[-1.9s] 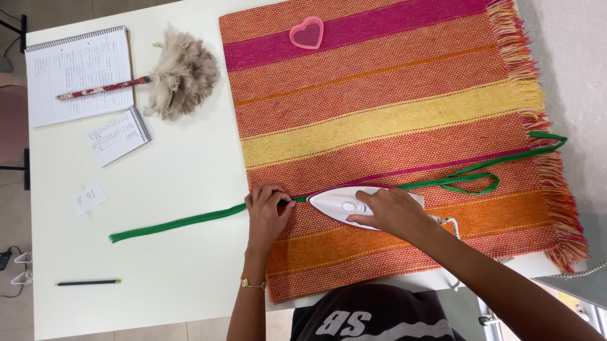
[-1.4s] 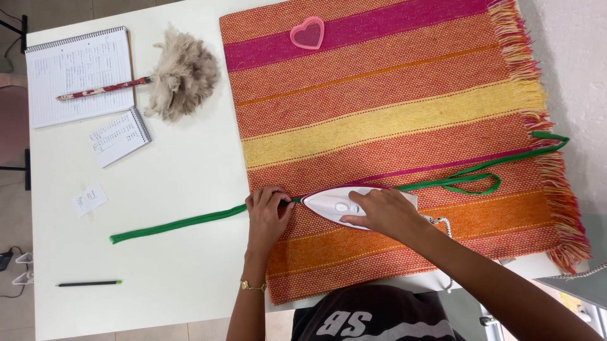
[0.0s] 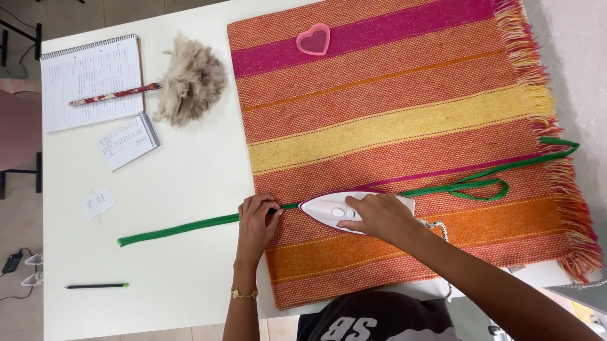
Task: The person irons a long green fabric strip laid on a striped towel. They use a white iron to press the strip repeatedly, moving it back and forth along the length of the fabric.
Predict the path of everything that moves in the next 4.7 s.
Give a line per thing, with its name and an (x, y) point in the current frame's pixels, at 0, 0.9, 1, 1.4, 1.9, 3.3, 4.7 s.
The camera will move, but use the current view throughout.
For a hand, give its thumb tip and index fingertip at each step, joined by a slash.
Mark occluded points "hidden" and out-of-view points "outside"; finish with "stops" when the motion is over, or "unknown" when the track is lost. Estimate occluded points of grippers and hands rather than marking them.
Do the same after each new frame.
white iron with magenta trim: (351, 210) (346, 211) (344, 211) (335, 212) (337, 212) (314, 216) (308, 217)
long green fabric strip: (413, 193) (411, 193) (411, 194) (406, 195) (420, 200) (364, 205) (354, 211)
left hand: (281, 211)/(278, 212) (278, 211)/(274, 212) (278, 211)/(274, 212) (276, 211)/(273, 212) (268, 214)/(266, 214) (254, 217)/(251, 216) (245, 213)/(243, 214)
right hand: (343, 221)/(352, 208) (337, 221)/(346, 209) (335, 221)/(344, 208) (324, 222)/(336, 209) (325, 224)/(335, 211) (302, 224)/(313, 211) (292, 223)/(307, 210)

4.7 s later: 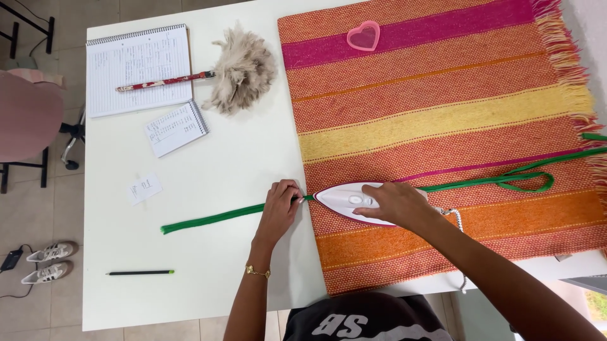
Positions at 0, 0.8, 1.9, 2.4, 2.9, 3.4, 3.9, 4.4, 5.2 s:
white iron with magenta trim: (366, 203) (358, 201) (356, 201) (356, 201) (357, 211) (371, 245) stops
long green fabric strip: (449, 186) (442, 182) (442, 182) (442, 182) (442, 182) (442, 182) (422, 189) (519, 188) (572, 172)
left hand: (301, 198)/(300, 200) (258, 203)/(263, 194) (250, 194)/(230, 179) (249, 193)/(230, 178) (251, 194)/(231, 177) (254, 195)/(233, 180) (251, 194)/(229, 182) (261, 194)/(239, 178) (314, 204)/(309, 203)
right hand: (357, 207)/(367, 196) (347, 207)/(358, 196) (345, 206)/(357, 195) (345, 204)/(356, 194) (346, 223)/(352, 204) (373, 226)/(378, 214) (407, 197)/(404, 187) (520, 192)/(537, 183) (575, 180)/(572, 173)

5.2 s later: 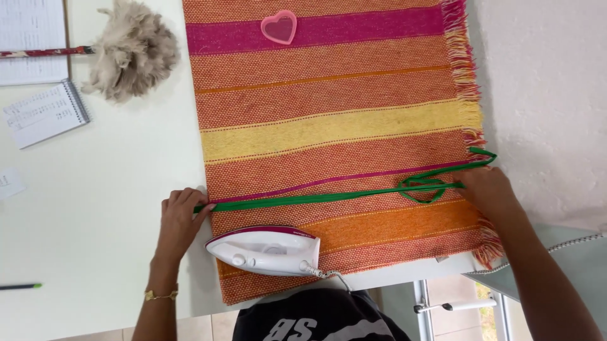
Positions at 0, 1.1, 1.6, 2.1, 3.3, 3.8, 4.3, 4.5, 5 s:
white iron with magenta trim: (267, 251) (263, 248) (386, 222) (391, 203) (377, 198) (373, 197) (368, 196) stops
long green fabric strip: (446, 187) (380, 182) (382, 181) (402, 178) (409, 176) stops
left hand: (212, 206)/(206, 205) (179, 198)/(181, 188) (312, 199)/(311, 186) (328, 193)/(325, 190) (320, 192)/(319, 191) (312, 194)/(311, 192) (310, 194)/(310, 192) (307, 195)/(309, 193) (299, 192)/(296, 193)
right hand: (459, 189)/(458, 183) (258, 280)/(255, 248) (393, 244)/(403, 237) (398, 216)/(404, 201) (389, 212)/(389, 195) (384, 209)/(384, 192) (379, 207)/(379, 191) stops

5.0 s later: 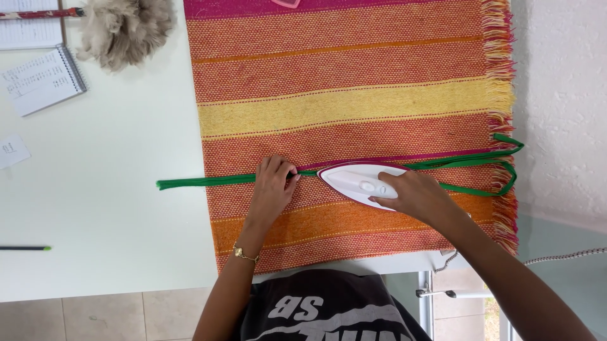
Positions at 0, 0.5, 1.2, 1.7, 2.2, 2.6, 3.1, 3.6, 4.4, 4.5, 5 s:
white iron with magenta trim: (368, 186) (364, 185) (358, 184) (353, 184) (353, 185) (350, 186) (344, 185) (340, 186) (338, 186) (338, 186) (332, 185)
long green fabric strip: (414, 166) (413, 165) (410, 167) (409, 167) (407, 168) (405, 168) (401, 168) (400, 169) stops
left hand: (296, 177)/(293, 178) (295, 176)/(291, 178) (294, 175)/(290, 177) (294, 179)/(290, 176) (282, 177)/(280, 177) (281, 177)/(278, 178) (280, 177)/(277, 177) (282, 179)/(278, 178) (267, 176)/(263, 178) stops
right hand: (376, 199)/(379, 181) (373, 200)/(374, 181) (364, 199)/(365, 180) (360, 199)/(361, 181) (359, 199)/(361, 180) (357, 200)/(357, 182) (351, 201)/(351, 182) (345, 200)/(346, 180) (344, 200)/(344, 181) (344, 200)/(344, 181) (338, 200)/(338, 182)

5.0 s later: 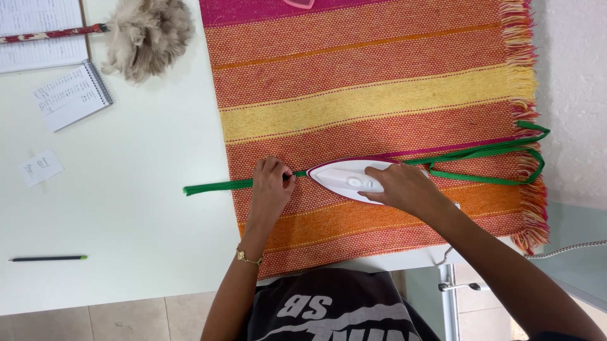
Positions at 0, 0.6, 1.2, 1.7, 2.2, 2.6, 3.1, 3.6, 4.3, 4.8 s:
white iron with magenta trim: (359, 181) (354, 181) (348, 181) (344, 181) (341, 180) (341, 181) (340, 182) (332, 183) (327, 183) (325, 183)
left hand: (292, 178)/(289, 179) (287, 179)/(286, 179) (282, 180)/(280, 180) (279, 181)/(278, 181) (270, 184)/(272, 182) (267, 181)/(265, 180) (266, 179)/(263, 180) (265, 180)/(263, 180) (253, 183)/(253, 182) (250, 181)/(250, 182)
right hand: (366, 195)/(365, 177) (359, 195)/(357, 176) (354, 196)/(351, 177) (348, 196)/(345, 177) (345, 195)/(342, 177) (344, 192)/(341, 176) (342, 196)/(341, 179) (332, 197)/(332, 180) (327, 196)/(327, 181) (326, 197)/(326, 181)

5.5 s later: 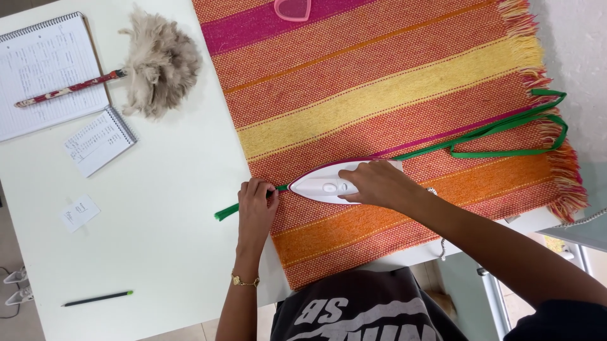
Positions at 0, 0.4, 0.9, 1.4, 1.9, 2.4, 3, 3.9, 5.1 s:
white iron with magenta trim: (342, 183) (336, 184) (333, 185) (330, 186) (324, 187) (318, 187) (316, 199) (347, 227) (347, 227)
long green fabric strip: (431, 149) (428, 149) (427, 150) (426, 150) (424, 151) (421, 152) (417, 153) (416, 154) (408, 151)
left hand: (274, 192)/(273, 195) (273, 191)/(272, 194) (263, 196)/(262, 196) (263, 197)/(258, 199) (261, 197)/(257, 200) (259, 197)/(255, 198) (257, 195)/(254, 198) (265, 192)/(259, 187) (304, 182)/(313, 182)
right hand: (346, 197)/(344, 182) (340, 198)/(336, 183) (336, 199)/(333, 183) (331, 198)/(328, 183) (325, 199)/(322, 184) (317, 201)/(314, 186) (308, 209)/(315, 193) (371, 168)/(371, 157) (331, 177)/(332, 176)

